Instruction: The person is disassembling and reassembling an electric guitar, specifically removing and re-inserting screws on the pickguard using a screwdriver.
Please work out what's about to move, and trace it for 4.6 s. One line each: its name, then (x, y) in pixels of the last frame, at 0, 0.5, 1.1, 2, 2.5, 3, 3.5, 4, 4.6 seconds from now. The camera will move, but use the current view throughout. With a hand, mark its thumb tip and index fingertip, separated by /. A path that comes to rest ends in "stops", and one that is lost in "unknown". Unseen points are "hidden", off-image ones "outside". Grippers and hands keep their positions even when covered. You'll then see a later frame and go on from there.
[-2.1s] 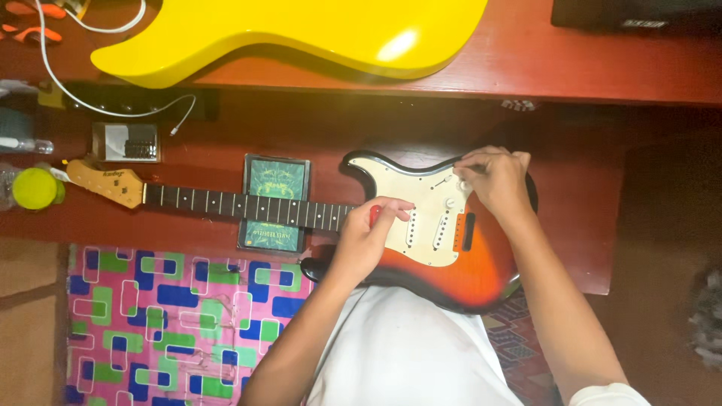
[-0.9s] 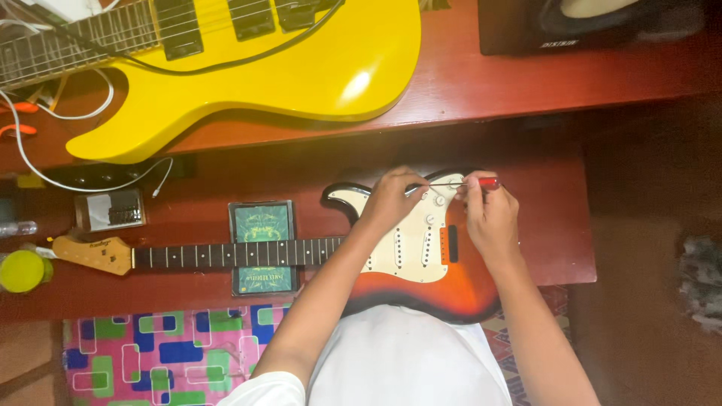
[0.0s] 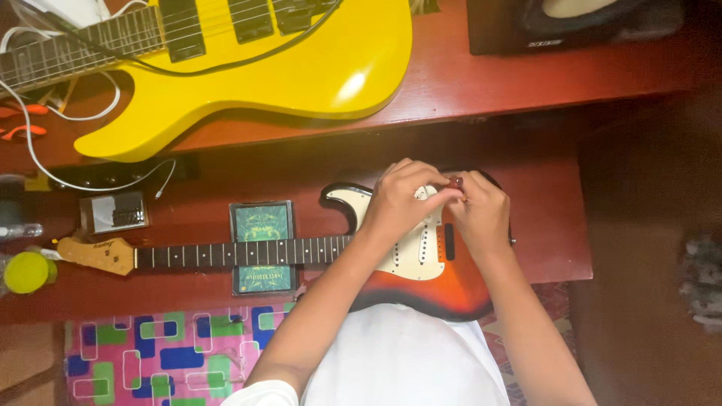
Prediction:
red-handled screwdriver: (452, 183) (448, 187) (450, 188) (442, 182) (380, 222) (264, 252) (247, 262) (255, 258) (207, 322)
left hand: (451, 192)/(452, 180) (457, 195)/(458, 177) (457, 195)/(457, 173) (450, 193)/(447, 180) (372, 227)/(380, 206) (288, 266)/(291, 240) (285, 284)/(287, 257) (295, 279)/(294, 253) (213, 321)/(210, 320)
right hand: (445, 186)/(453, 189) (452, 192)/(454, 196) (445, 195)/(446, 186) (439, 189)/(438, 185) (385, 227)/(387, 221) (313, 263)/(325, 235) (312, 280)/(326, 248) (316, 282)/(324, 250) (247, 321)/(258, 308)

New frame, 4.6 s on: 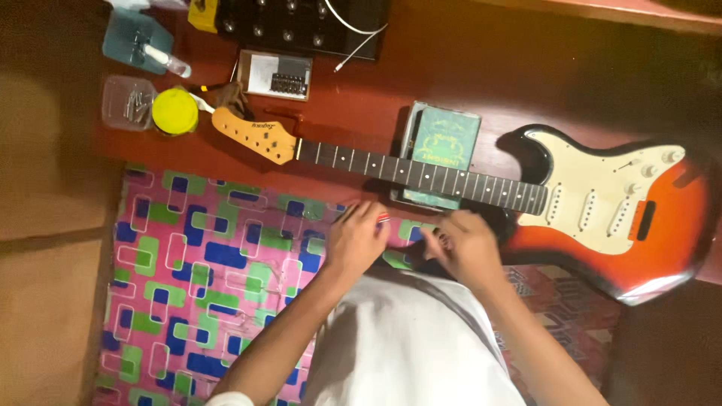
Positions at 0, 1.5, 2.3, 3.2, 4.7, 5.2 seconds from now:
red-handled screwdriver: (381, 219) (439, 247) (600, 284) (526, 251) (680, 273) (677, 268)
small pickguard screw: hidden (474, 251) (650, 315) (580, 244) stops
left hand: (388, 220)/(386, 218) (469, 256)/(473, 249) (639, 314)/(628, 295) (551, 250)/(547, 247) (574, 245)/(579, 241) (574, 248)/(575, 243)
right hand: (424, 230)/(440, 221) (475, 257)/(479, 255) (672, 324)/(670, 323) (586, 253)/(583, 251) (684, 262)/(654, 267) (674, 260)/(651, 263)

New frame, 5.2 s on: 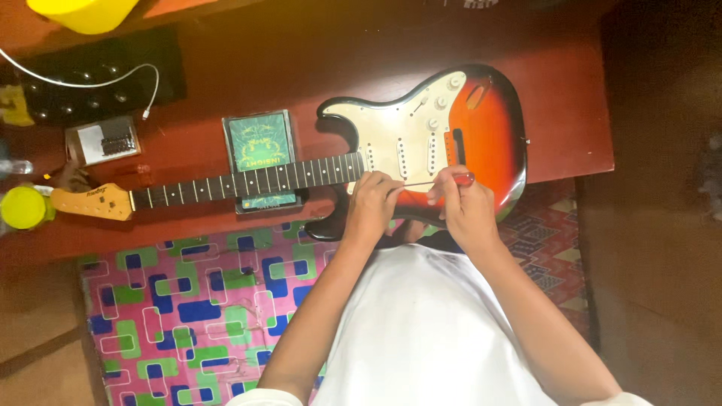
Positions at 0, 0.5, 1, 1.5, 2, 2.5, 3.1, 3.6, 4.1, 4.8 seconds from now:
red-handled screwdriver: (451, 180) (440, 188) (427, 181) (418, 175) (416, 174) (421, 175) (414, 165) (421, 173) (428, 168) (421, 167)
left hand: (402, 192)/(402, 188) (400, 190)/(400, 187) (435, 191)/(434, 175) (421, 182)/(422, 167) (421, 181)/(423, 159) (423, 182)/(425, 156) (424, 176)/(418, 162) (432, 178)/(425, 167) (438, 175)/(440, 160) (430, 170)/(424, 157)
right hand: (443, 175)/(435, 184) (424, 181)/(428, 185) (429, 176)/(436, 192) (420, 181)/(416, 168) (417, 182)/(414, 175) (415, 184)/(419, 177) (419, 180)/(421, 172) (429, 190)/(422, 170) (429, 181)/(423, 173) (420, 179)/(418, 165)

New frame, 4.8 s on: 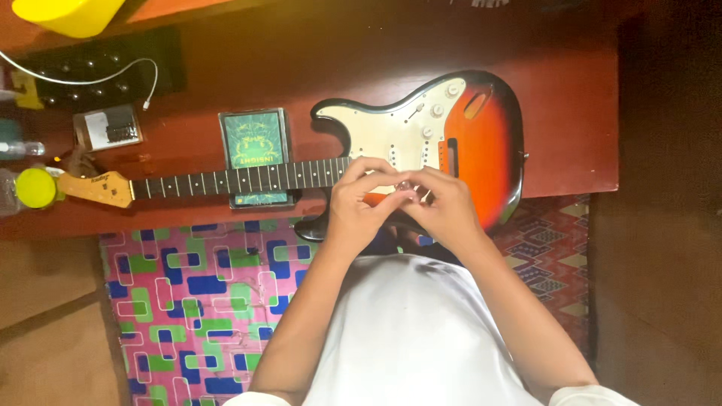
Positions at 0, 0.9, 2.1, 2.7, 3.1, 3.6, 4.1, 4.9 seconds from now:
red-handled screwdriver: (404, 186) (357, 228) (156, 217) (164, 210) (164, 213) (146, 244) (254, 212) (345, 168)
small pickguard screw: hidden hidden hidden hidden hidden (145, 245) (267, 213) (370, 161)
left hand: (410, 193)/(405, 179) (348, 237)/(354, 218) (150, 221)/(166, 217) (168, 210)/(177, 220) (172, 218)/(179, 219) (159, 249)/(161, 245) (272, 212)/(272, 208) (362, 165)/(365, 157)
right hand: (405, 195)/(402, 182) (360, 230)/(361, 242) (199, 207)/(212, 201) (193, 209)/(192, 204) (172, 216)/(178, 211) (146, 254)/(143, 252) (271, 223)/(259, 217) (373, 165)/(377, 154)

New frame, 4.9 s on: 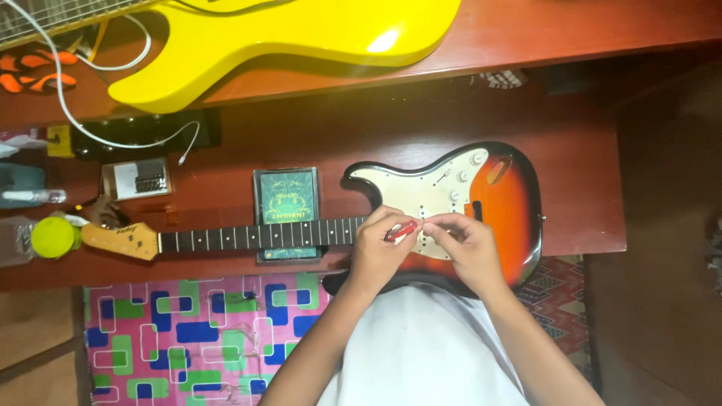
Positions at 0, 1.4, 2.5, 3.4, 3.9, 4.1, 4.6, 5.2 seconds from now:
red-handled screwdriver: (400, 231) (369, 209) (466, 182) (464, 182) (458, 178) (457, 175) (438, 171) (443, 171)
small pickguard screw: (422, 224) (422, 175) (424, 179) (424, 180) (423, 179) (420, 177) hidden hidden
left hand: (416, 228)/(420, 222) (382, 206)/(384, 191) (420, 183)/(424, 179) (420, 182)/(424, 178) (419, 181)/(423, 178) (419, 181)/(425, 178) (447, 177)/(451, 160) (454, 183)/(452, 151)
right hand: (424, 227)/(426, 217) (430, 181)/(426, 180) (462, 180)/(455, 183) (460, 178)/(453, 182) (447, 175)/(452, 180) (444, 171)/(451, 180) (439, 180)/(443, 174) (445, 177)/(446, 172)

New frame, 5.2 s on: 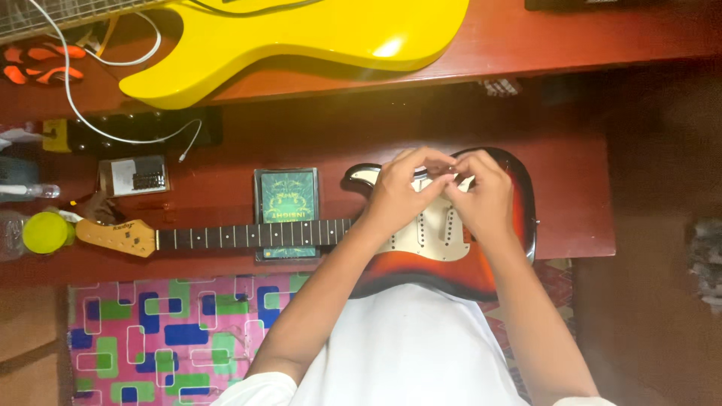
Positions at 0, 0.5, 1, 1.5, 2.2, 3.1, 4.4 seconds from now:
red-handled screwdriver: (443, 171) (435, 171) (438, 166) (444, 168) (446, 169) (459, 164) (140, 261)
left hand: (454, 183)/(453, 152) (441, 176)/(445, 152) (451, 177)/(449, 149) (450, 172)/(451, 160) (456, 178)/(452, 164) (473, 181)/(482, 156) (163, 273)/(174, 259)
right hand: (445, 178)/(446, 173) (433, 177)/(437, 169) (443, 175)/(446, 175) (446, 174)/(445, 165) (448, 174)/(454, 175) (456, 173)/(468, 177) (169, 293)/(171, 283)

